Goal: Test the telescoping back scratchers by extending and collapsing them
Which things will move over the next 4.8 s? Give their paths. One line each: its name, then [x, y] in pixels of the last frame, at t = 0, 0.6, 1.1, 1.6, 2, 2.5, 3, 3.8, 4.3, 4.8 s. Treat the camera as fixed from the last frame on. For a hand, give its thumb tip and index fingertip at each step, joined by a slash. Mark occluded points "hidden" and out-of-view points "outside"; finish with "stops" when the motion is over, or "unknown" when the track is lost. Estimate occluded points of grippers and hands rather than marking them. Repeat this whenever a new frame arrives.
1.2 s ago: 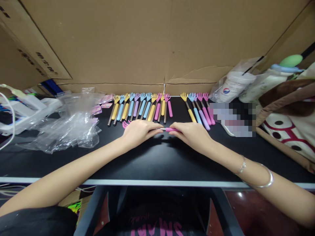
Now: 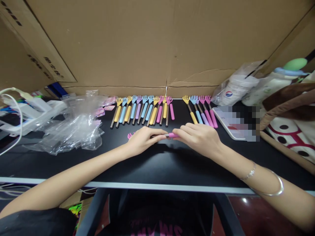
pink back scratcher with pink handle: [160, 136] [159, 132] [156, 130] [158, 132] [159, 131] [165, 126] [165, 127] [165, 126] [166, 130] [167, 132]
left hand: [166, 136]/[169, 137] [165, 134]/[169, 131] [163, 132]/[166, 128] [164, 134]/[165, 131] [163, 133]/[165, 129] [157, 129]/[151, 126] [154, 129]/[147, 130] [157, 127]/[148, 129] [158, 130]/[149, 131] [160, 135]/[151, 142]
right hand: [172, 136]/[179, 136] [173, 133]/[178, 131] [171, 134]/[172, 136] [170, 136]/[173, 139] [170, 133]/[179, 132] [176, 129]/[183, 127] [178, 128]/[186, 128] [178, 128]/[184, 128] [176, 131]/[182, 136] [178, 131]/[189, 130]

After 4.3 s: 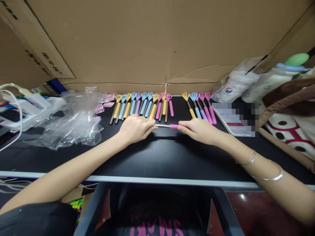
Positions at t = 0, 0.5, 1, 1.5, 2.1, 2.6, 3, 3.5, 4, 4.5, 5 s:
left hand: [157, 126]/[149, 127] [159, 131]/[151, 138] [156, 127]/[147, 130] [158, 129]/[148, 128] [160, 133]/[151, 138] [159, 132]/[151, 137] [159, 129]/[148, 130] [160, 130]/[148, 130] [161, 132]/[152, 138] [161, 132]/[154, 139] [159, 129]/[155, 128]
right hand: [176, 127]/[181, 132] [177, 126]/[188, 126] [174, 127]/[184, 128] [173, 133]/[183, 139] [176, 128]/[186, 127] [174, 129]/[184, 129] [172, 131]/[179, 132] [171, 133]/[178, 137] [173, 131]/[182, 131] [172, 131]/[181, 130] [172, 131]/[179, 130]

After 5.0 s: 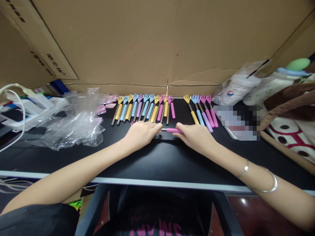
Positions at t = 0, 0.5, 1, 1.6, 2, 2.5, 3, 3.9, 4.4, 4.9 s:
pink back scratcher with pink handle: [166, 130] [165, 132] [166, 132] [166, 132] [167, 131] [167, 129] [172, 125] [170, 127] [170, 130] [170, 132]
left hand: [161, 131]/[156, 129] [160, 134]/[153, 134] [161, 133]/[154, 135] [163, 133]/[154, 133] [164, 132]/[157, 132] [160, 131]/[158, 128] [156, 126]/[152, 127] [155, 126]/[154, 126] [155, 129]/[155, 127] [153, 133]/[155, 130]
right hand: [174, 133]/[180, 132] [173, 134]/[181, 133] [173, 133]/[181, 132] [172, 135]/[179, 134] [173, 133]/[181, 132] [176, 131]/[184, 131] [184, 127]/[190, 128] [184, 130]/[187, 129] [182, 133]/[187, 134] [182, 134]/[184, 133]

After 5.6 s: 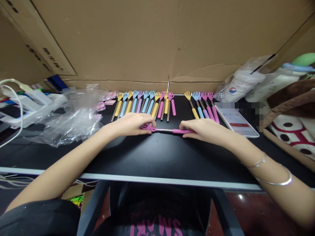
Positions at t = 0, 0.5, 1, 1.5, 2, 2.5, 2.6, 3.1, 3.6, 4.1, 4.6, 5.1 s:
left hand: [152, 132]/[153, 128] [151, 132]/[152, 129] [146, 134]/[150, 128] [144, 133]/[147, 127] [143, 136]/[145, 128] [143, 136]/[145, 128] [143, 136]/[145, 128] [143, 136]/[144, 128] [142, 135]/[144, 128] [143, 135]/[145, 128] [143, 134]/[144, 127] [144, 126]/[146, 120]
right hand: [184, 135]/[185, 133] [186, 135]/[187, 133] [190, 135]/[192, 134] [191, 136]/[193, 134] [191, 136]/[195, 134] [191, 136]/[195, 135] [191, 136]/[195, 135] [191, 136]/[195, 134] [191, 136]/[195, 134] [191, 135]/[195, 135] [189, 133]/[191, 132] [181, 131]/[178, 130]

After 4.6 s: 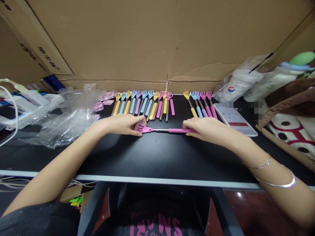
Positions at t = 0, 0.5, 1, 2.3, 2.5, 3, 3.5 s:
pink back scratcher with pink handle: [167, 130] [166, 127] [171, 125] [189, 112] [188, 114] [188, 114] [191, 111]
left hand: [142, 134]/[143, 127] [143, 125]/[145, 120] [149, 118]/[151, 109] [152, 125]/[156, 120] [152, 125]/[156, 120] stops
right hand: [188, 132]/[190, 132] [180, 131]/[177, 129] [176, 131]/[172, 125] [186, 113]/[183, 110] [186, 115]/[183, 113] [184, 116]/[182, 111] [200, 139]/[186, 120]

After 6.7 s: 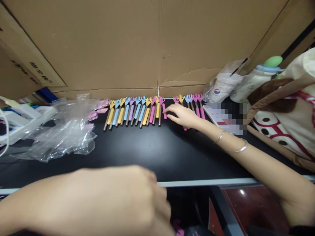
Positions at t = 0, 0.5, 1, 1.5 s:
pink back scratcher with bare metal shaft: [160, 110] [161, 111] [167, 123] [176, 150]
pink handle sleeve: [164, 111] [165, 112] [174, 123] [182, 142]
left hand: outside/[167, 227] [160, 123]/[161, 119] [167, 142]/[169, 134] [179, 165]/[182, 160]
right hand: [167, 115]/[164, 114] [167, 115]/[162, 111] [174, 125]/[172, 122] [180, 143]/[180, 141]

